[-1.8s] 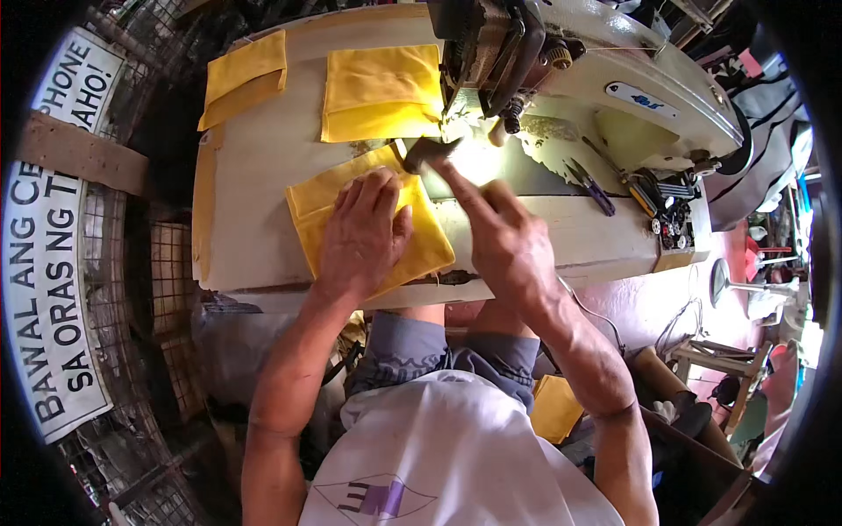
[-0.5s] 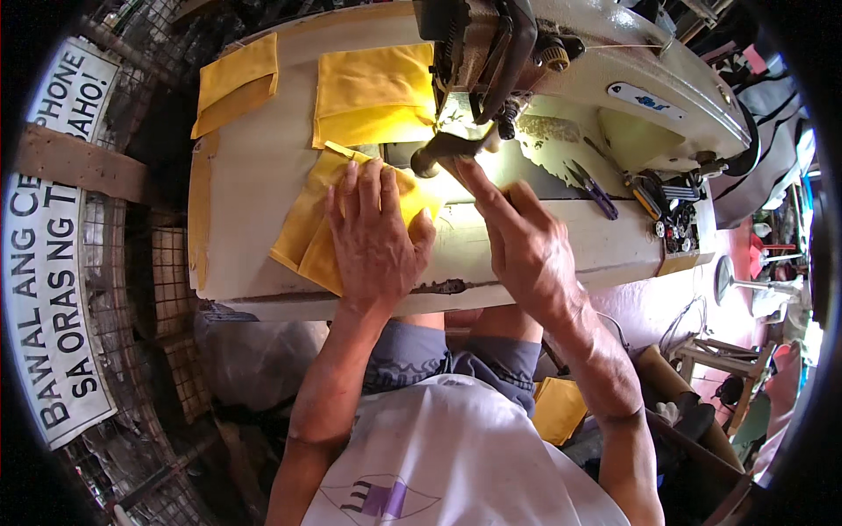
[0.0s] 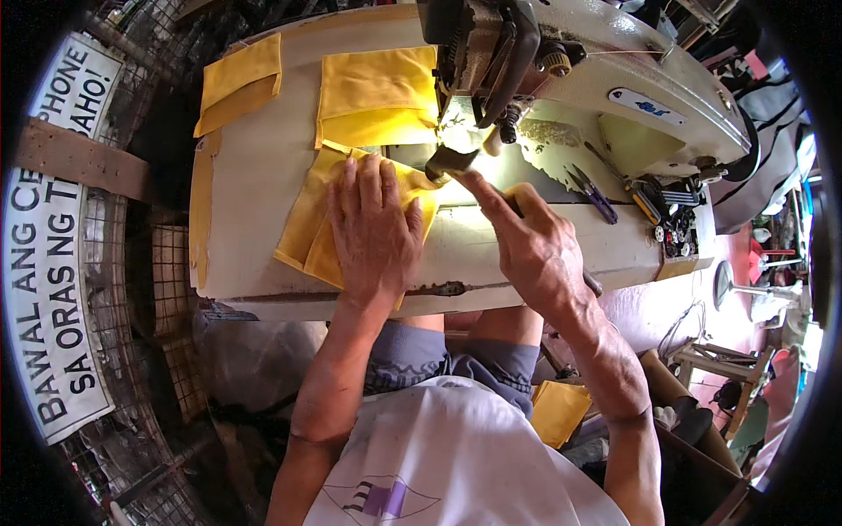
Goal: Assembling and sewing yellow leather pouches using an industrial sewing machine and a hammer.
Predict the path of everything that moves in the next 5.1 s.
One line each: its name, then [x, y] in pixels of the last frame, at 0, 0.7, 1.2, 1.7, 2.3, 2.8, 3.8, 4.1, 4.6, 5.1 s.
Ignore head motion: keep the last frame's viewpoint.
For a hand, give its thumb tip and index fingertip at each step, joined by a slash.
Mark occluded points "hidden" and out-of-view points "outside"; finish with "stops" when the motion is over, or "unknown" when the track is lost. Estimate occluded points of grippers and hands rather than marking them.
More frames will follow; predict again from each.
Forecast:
wooden-handled hammer: [489, 197] [498, 213] [477, 210] [588, 228] [578, 193] stops
yellow leather pouch: [355, 224] [358, 231] [359, 231] [370, 233] [380, 226] [387, 214] [386, 204] [385, 203] [387, 202] [384, 191]
left hand: [415, 203]/[384, 161] [408, 209]/[386, 169] [412, 215]/[369, 174] [416, 234]/[425, 214] [426, 212]/[432, 178] [427, 203]/[433, 165] [422, 192]/[431, 163] [419, 198]/[430, 174] [423, 192]/[433, 166] [421, 179]/[431, 157]
right hand: [508, 228]/[467, 169] [515, 236]/[480, 184] [483, 231]/[440, 176] [542, 219]/[536, 187] [471, 221]/[448, 181] [469, 205]/[452, 165] [467, 218]/[452, 182] [470, 213]/[453, 184] [469, 210]/[453, 181] [465, 206]/[452, 174]

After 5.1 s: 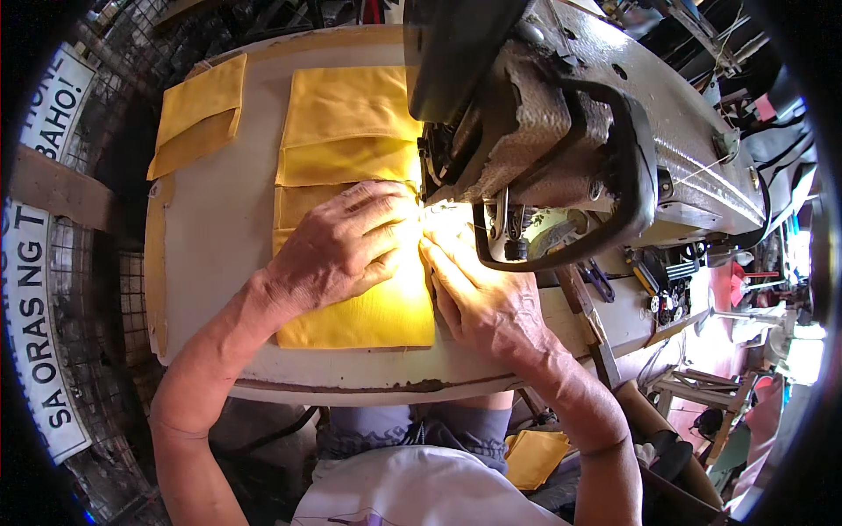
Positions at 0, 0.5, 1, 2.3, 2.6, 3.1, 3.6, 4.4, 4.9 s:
yellow leather pouch: [353, 268] [356, 260] [353, 257] [345, 220] [347, 194] [347, 157] [347, 157] [342, 143] [343, 152]
purple thread snips: [599, 279] [599, 279] [599, 279] [599, 279] [599, 279] [599, 279] [599, 279] [603, 283] [527, 173]
left hand: [396, 255]/[409, 229] [398, 246]/[410, 219] [401, 267]/[414, 220] [406, 274]/[413, 242] [403, 240]/[410, 213] [408, 200]/[410, 169] [408, 197]/[411, 172] [414, 176]/[414, 158] [403, 74]/[406, 54]
right hand: [447, 284]/[433, 247] [450, 279]/[438, 240] [442, 282]/[435, 248] [457, 345]/[444, 291] [603, 308]/[608, 282] [667, 286]/[688, 265] [666, 287]/[669, 271] [601, 282]/[602, 259] [578, 193]/[577, 175]

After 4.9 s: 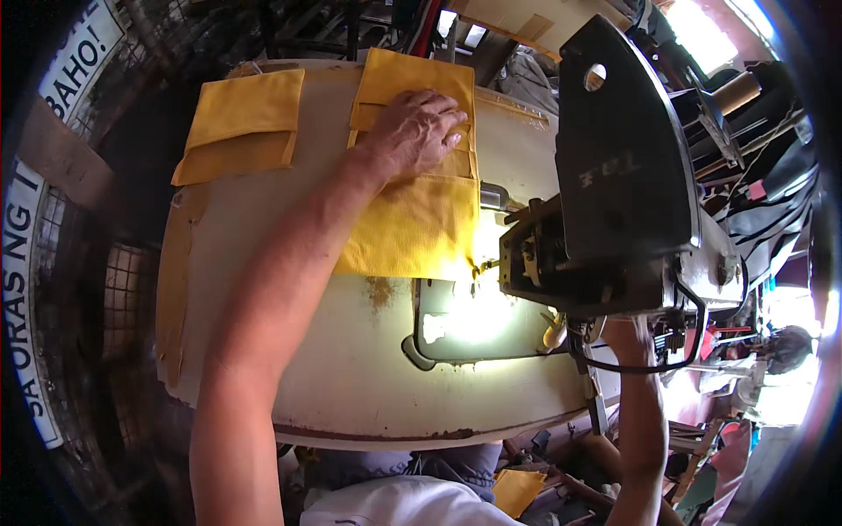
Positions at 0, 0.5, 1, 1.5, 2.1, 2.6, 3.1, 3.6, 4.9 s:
yellow leather pouch: [414, 95] [414, 95] [414, 95] [409, 94] [354, 386] [348, 400] [387, 405] [550, 480] hidden
purple thread snips: [553, 249] [485, 149] hidden hidden [621, 352] [619, 361] stops
left hand: [449, 133]/[453, 111] [449, 132]/[456, 115] [439, 133]/[445, 106] [418, 110]/[424, 103] [297, 397]/[330, 392] [346, 360]/[329, 306] [351, 366]/[342, 311] [359, 302]/[372, 264] [254, 178]/[254, 158]
right hand: [583, 264]/[585, 249] [491, 160]/[489, 145] [497, 168]/[496, 149] [613, 376]/[616, 356] [591, 363]/[604, 339] [428, 422]/[449, 382] [401, 445]/[439, 408] [539, 499]/[547, 490] [593, 466]/[601, 453]

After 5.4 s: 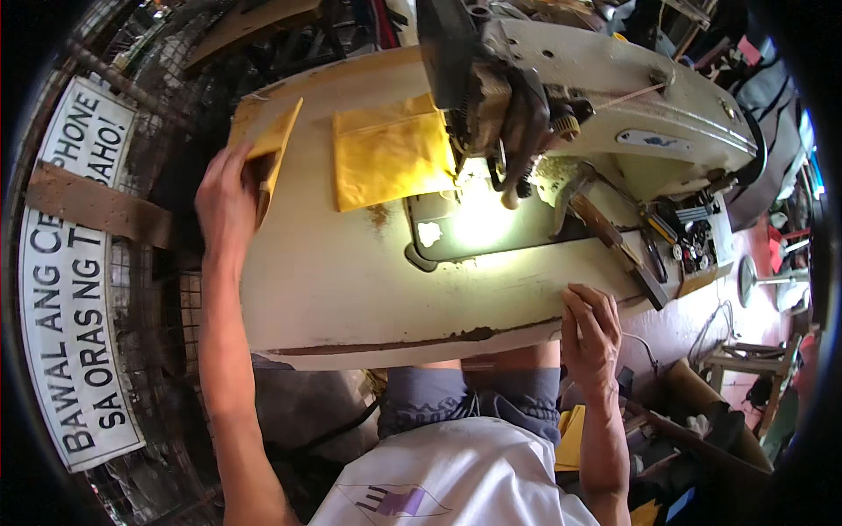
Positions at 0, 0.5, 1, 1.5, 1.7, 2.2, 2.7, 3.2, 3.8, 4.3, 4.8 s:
yellow leather pouch: [267, 158] [409, 287] [409, 274] [411, 271] [412, 270] [412, 264] [406, 263] [408, 266] [405, 257] stops
left hand: [255, 172]/[259, 146] [462, 284]/[461, 248] [454, 246]/[454, 213] [456, 239]/[455, 209] [450, 239]/[453, 208] [448, 236]/[453, 200] [446, 235]/[449, 199] [449, 239]/[454, 208] [445, 234]/[450, 197] [452, 264]/[460, 243] [458, 272]/[466, 254]
right hand: [572, 309]/[570, 292] [502, 292]/[499, 267] [475, 254]/[472, 224] [478, 251]/[475, 220] [475, 252]/[471, 220] [642, 224]/[677, 202] [640, 223]/[675, 202] [646, 221]/[665, 209] [476, 305]/[494, 271] [481, 319]/[481, 282] [479, 326]/[480, 283]

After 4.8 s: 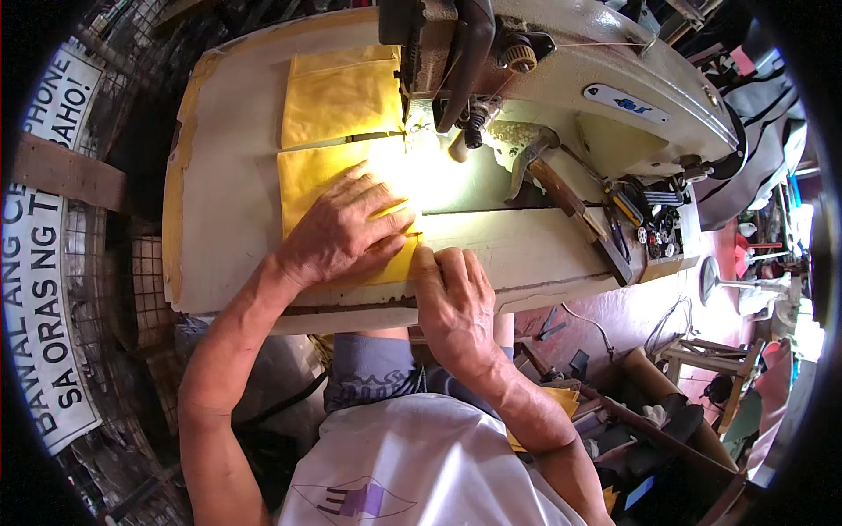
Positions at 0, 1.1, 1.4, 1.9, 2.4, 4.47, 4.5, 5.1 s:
yellow leather pouch: [350, 216] [345, 183] [344, 161] [344, 145] [344, 142] [340, 111] [339, 111] [344, 103]
left hand: [404, 235]/[414, 216] [384, 210]/[402, 188] [380, 191]/[398, 171] [386, 182]/[398, 164] [391, 193]/[410, 172] [376, 172]/[400, 154] [377, 172]/[400, 154] [385, 153]/[400, 140]
right hand: [425, 294]/[427, 248] [424, 262]/[425, 218] [423, 235]/[420, 196] [428, 218]/[420, 187] [427, 222]/[422, 189] [484, 230]/[492, 189] [516, 228]/[527, 192] [621, 209]/[656, 195]

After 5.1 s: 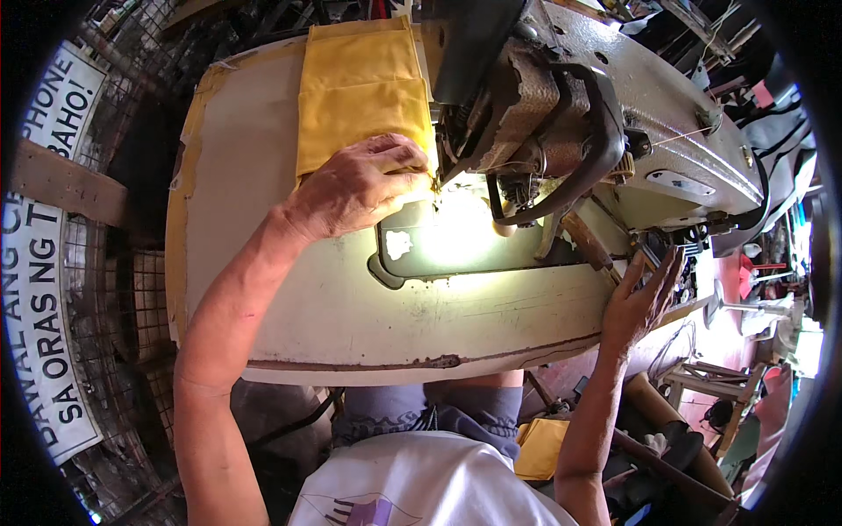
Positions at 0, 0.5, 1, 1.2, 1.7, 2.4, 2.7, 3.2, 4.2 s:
yellow leather pouch: [360, 51] [360, 51] [360, 51] [360, 51] [356, 47] [288, 60] [238, 222] [368, 305] [370, 314]
left hand: [408, 198]/[425, 185] [414, 209]/[430, 197] [389, 150]/[412, 134] [390, 78]/[398, 55] [410, 79]/[411, 54] [338, 63]/[338, 52] [257, 191]/[243, 173] [351, 274]/[324, 264] [422, 243]/[441, 209]
right hand: [642, 258]/[677, 245] [626, 275]/[650, 257] [629, 293]/[638, 270] [630, 291]/[634, 269] [541, 130]/[536, 112] [578, 177]/[576, 163] [645, 297]/[643, 275] [458, 335]/[462, 303] [440, 329]/[441, 289]

